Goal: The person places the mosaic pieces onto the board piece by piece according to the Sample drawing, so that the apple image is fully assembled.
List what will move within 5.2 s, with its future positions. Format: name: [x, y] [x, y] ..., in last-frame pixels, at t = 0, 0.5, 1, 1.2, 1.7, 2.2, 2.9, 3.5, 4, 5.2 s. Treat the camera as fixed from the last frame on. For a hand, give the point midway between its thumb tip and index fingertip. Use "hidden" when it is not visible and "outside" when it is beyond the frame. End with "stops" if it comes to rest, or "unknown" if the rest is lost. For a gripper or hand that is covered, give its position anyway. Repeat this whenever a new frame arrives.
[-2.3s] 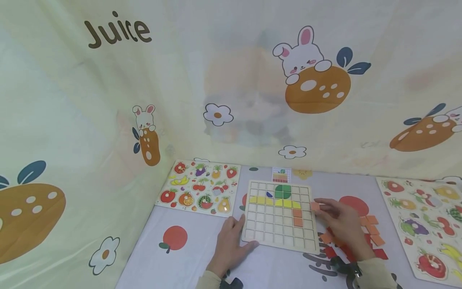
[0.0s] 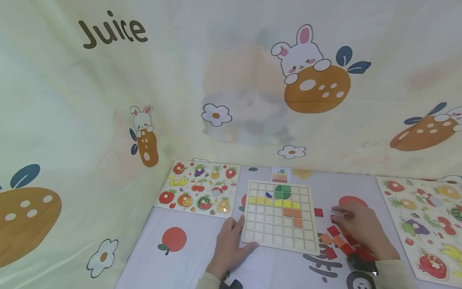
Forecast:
orange square tile: [346, 221] [346, 221] [347, 215] [339, 209] [311, 212] [292, 216] [287, 221] stops
right hand: [335, 211] [346, 218] [347, 208] [343, 203] [316, 206] [298, 214] [293, 217] [293, 211] [300, 207] [346, 228]

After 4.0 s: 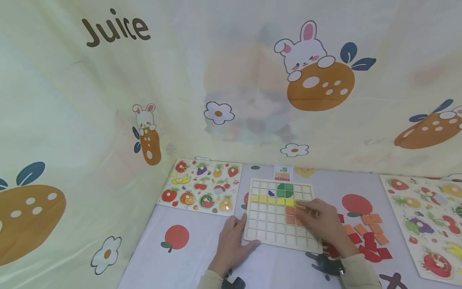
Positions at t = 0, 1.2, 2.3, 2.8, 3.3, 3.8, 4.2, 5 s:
orange square tile: [349, 230] [346, 229] [329, 209] [302, 204] [284, 210] stops
right hand: [302, 205] [349, 226] [333, 205] [307, 200] [289, 206] [287, 206] [288, 206] [372, 213]

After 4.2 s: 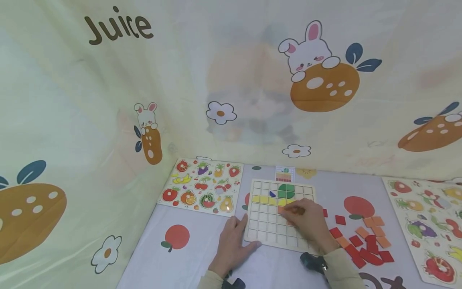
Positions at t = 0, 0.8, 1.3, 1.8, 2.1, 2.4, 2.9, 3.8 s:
orange square tile: [378, 221] [377, 220] [371, 221] [378, 219] [361, 211] [340, 210] [298, 213] [281, 220]
right hand: [290, 207] [374, 216] [374, 219] [380, 211] [365, 206] [344, 206] [303, 209] [286, 215]

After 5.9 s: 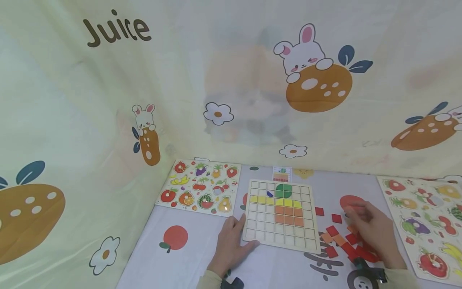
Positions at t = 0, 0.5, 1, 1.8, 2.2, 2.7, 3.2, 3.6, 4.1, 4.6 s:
orange square tile: [349, 210] [307, 201] [279, 205] [270, 208] stops
orange square tile: [353, 228] [353, 228] [353, 228] [353, 228] [353, 228] [353, 228] [353, 229] [353, 229] [342, 221] [312, 206]
right hand: [352, 204] [313, 198] [285, 203] [277, 205] [281, 207] [293, 204] [354, 224] [355, 226] [345, 213] [315, 202]

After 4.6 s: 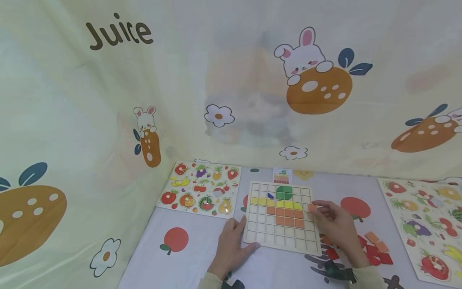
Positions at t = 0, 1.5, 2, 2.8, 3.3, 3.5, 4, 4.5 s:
orange square tile: [313, 208] [271, 219] stops
orange square tile: hidden hidden hidden [327, 240] [328, 230] [323, 222] [289, 205] [266, 207]
right hand: [315, 204] [277, 216] [295, 218] [328, 238] [328, 226] [322, 215] [293, 203] [273, 205]

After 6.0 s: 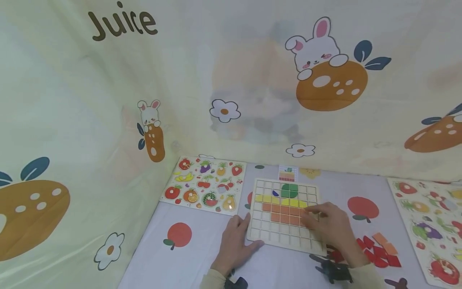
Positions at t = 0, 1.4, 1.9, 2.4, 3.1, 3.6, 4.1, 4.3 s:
orange square tile: hidden [340, 231] [305, 210] [269, 215] stops
right hand: [309, 211] [343, 224] [309, 205] [276, 212] [271, 212] [294, 210] [380, 234] [383, 238]

